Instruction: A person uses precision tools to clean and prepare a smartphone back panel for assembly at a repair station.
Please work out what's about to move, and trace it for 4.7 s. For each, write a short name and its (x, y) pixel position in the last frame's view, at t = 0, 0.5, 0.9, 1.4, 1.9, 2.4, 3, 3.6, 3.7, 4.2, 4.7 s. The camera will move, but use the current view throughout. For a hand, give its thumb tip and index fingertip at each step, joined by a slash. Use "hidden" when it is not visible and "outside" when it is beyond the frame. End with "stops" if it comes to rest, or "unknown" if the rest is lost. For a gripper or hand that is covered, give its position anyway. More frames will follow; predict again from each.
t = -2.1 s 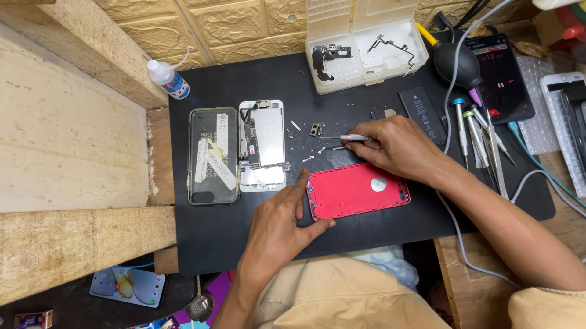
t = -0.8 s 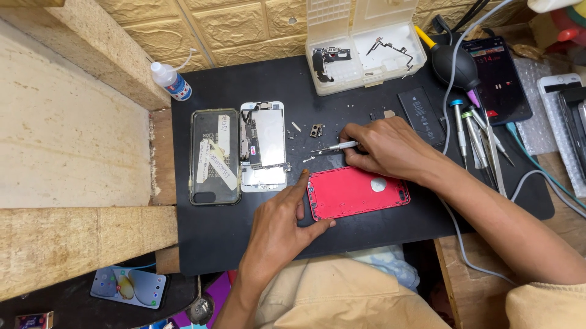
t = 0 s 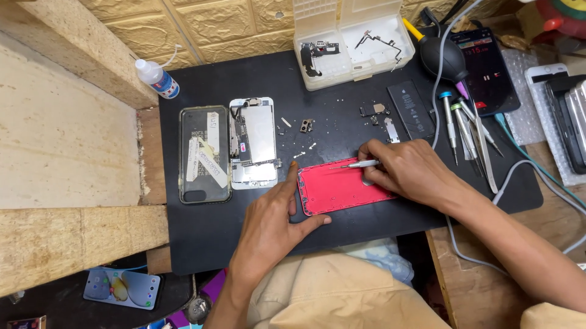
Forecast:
silver precision screwdriver with red cap: (365, 164) (359, 167) (356, 165) (355, 163) (350, 166) (343, 169) (358, 153) (354, 161) (353, 160) (352, 141) (352, 144)
left hand: (325, 221)/(295, 165) (318, 187)/(320, 172) (316, 167)/(321, 156) (309, 161)/(315, 153) (313, 171)/(318, 158) (324, 172)/(329, 167) (311, 168)/(314, 168) (324, 169)/(327, 166) (324, 169)/(327, 166) (293, 155)/(297, 152) (290, 159)/(294, 154)
right hand: (366, 168)/(370, 158) (358, 169)/(361, 160) (356, 169)/(360, 160) (355, 167)/(357, 159) (351, 170)/(352, 162) (343, 172)/(346, 165) (350, 161)/(344, 156) (343, 172)/(336, 170) (342, 171)/(336, 170) (350, 148)/(343, 143) (349, 148)/(343, 142)

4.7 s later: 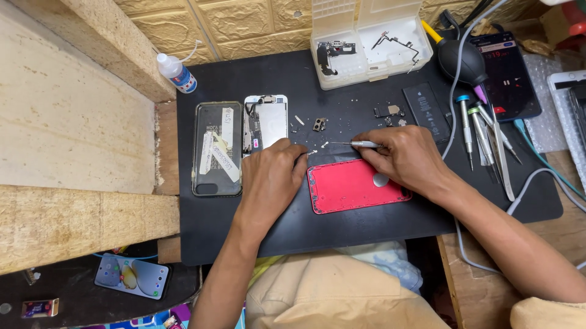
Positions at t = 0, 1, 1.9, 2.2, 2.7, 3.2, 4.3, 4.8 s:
silver precision screwdriver with red cap: (365, 144) (353, 163) (344, 169) (348, 166) (365, 145) (347, 164) stops
left hand: (303, 156)/(306, 152) (322, 170)/(325, 166) (320, 170)/(319, 164) (321, 169)/(319, 167) (320, 165)/(319, 166) (319, 168)/(319, 164) (314, 161)/(313, 162) (318, 170)/(317, 164)
right hand: (362, 148)/(356, 142) (344, 168)/(337, 165) (338, 174)/(338, 166) (343, 171)/(340, 164) (354, 153)/(349, 150) (344, 168)/(336, 164) (342, 171)/(332, 168) (342, 171)/(332, 167)

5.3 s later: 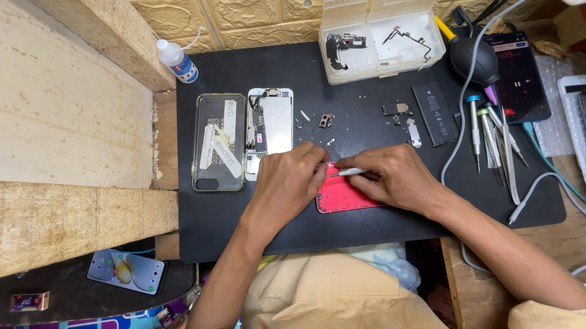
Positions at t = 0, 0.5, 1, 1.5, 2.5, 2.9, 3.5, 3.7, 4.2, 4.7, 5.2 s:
silver precision screwdriver with red cap: (353, 172) (356, 169) (345, 171) (347, 169) (344, 171) (370, 142) (401, 126) (406, 147) (423, 109) (392, 112) (391, 114)
right hand: (350, 172)/(340, 168) (353, 172)/(342, 168) (343, 179)/(345, 168) (345, 174)/(346, 163) (340, 175)/(346, 165) (360, 152)/(357, 144) (394, 148)/(390, 127) (417, 192)/(397, 129) (408, 117)/(400, 119) (383, 120)/(409, 90) (382, 118)/(423, 82)

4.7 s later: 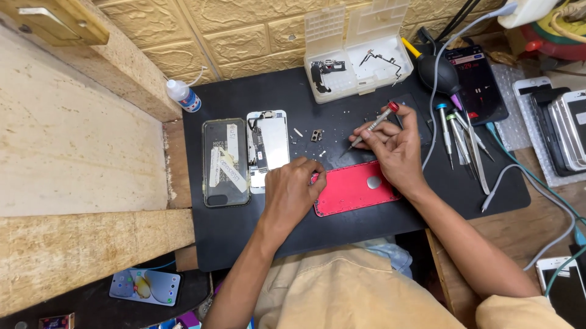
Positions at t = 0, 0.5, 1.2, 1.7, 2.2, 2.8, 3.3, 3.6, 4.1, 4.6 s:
silver precision screwdriver with red cap: (372, 126) (371, 128) (381, 123) (383, 122) (382, 123) (383, 122) (384, 123) (390, 122) (404, 137) (375, 201)
left hand: (322, 177)/(320, 176) (321, 176)/(320, 175) (322, 174)/(320, 175) (321, 174)/(321, 173) (322, 174)/(320, 174) (321, 173)/(319, 173) (320, 173)/(320, 173) (320, 173)/(318, 175) (316, 173)/(314, 177) (319, 187)/(318, 189)
right hand: (365, 133)/(384, 107) (364, 132)/(394, 100) (378, 123)/(408, 94) (379, 122)/(409, 94) (377, 121)/(408, 95) (376, 121)/(409, 95) (376, 122)/(409, 95) (384, 119)/(418, 92) (403, 133)/(424, 120) (367, 203)/(377, 199)

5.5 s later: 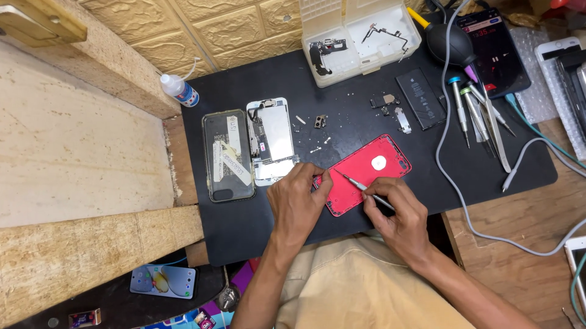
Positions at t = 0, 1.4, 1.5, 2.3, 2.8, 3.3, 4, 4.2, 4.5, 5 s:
right hand: (367, 193)/(367, 193) (365, 195)/(361, 197) (365, 196)/(361, 198) (356, 192)/(352, 189) (348, 196)/(355, 191) (353, 191)/(356, 193) (350, 191)/(358, 191) (348, 190)/(358, 187) (348, 190)/(355, 192) (348, 190)/(357, 193)

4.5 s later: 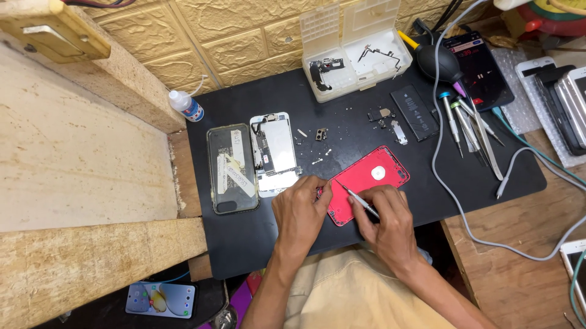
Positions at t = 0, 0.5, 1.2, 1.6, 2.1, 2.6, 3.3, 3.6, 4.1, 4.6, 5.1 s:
silver precision screwdriver with red cap: (361, 201) (360, 201) (361, 201) (362, 200) (391, 181) (379, 168) (378, 168) (377, 167) (369, 202) (359, 208) (356, 206)
right hand: (351, 198)/(358, 200) (351, 198)/(359, 200) (351, 197)/(360, 199) (354, 196)/(360, 200) (380, 178)/(378, 172) (370, 166)/(367, 163) (368, 165)/(365, 163) (370, 164)/(366, 161) (359, 204)/(358, 196) (351, 206)/(349, 203) (349, 204)/(347, 203)

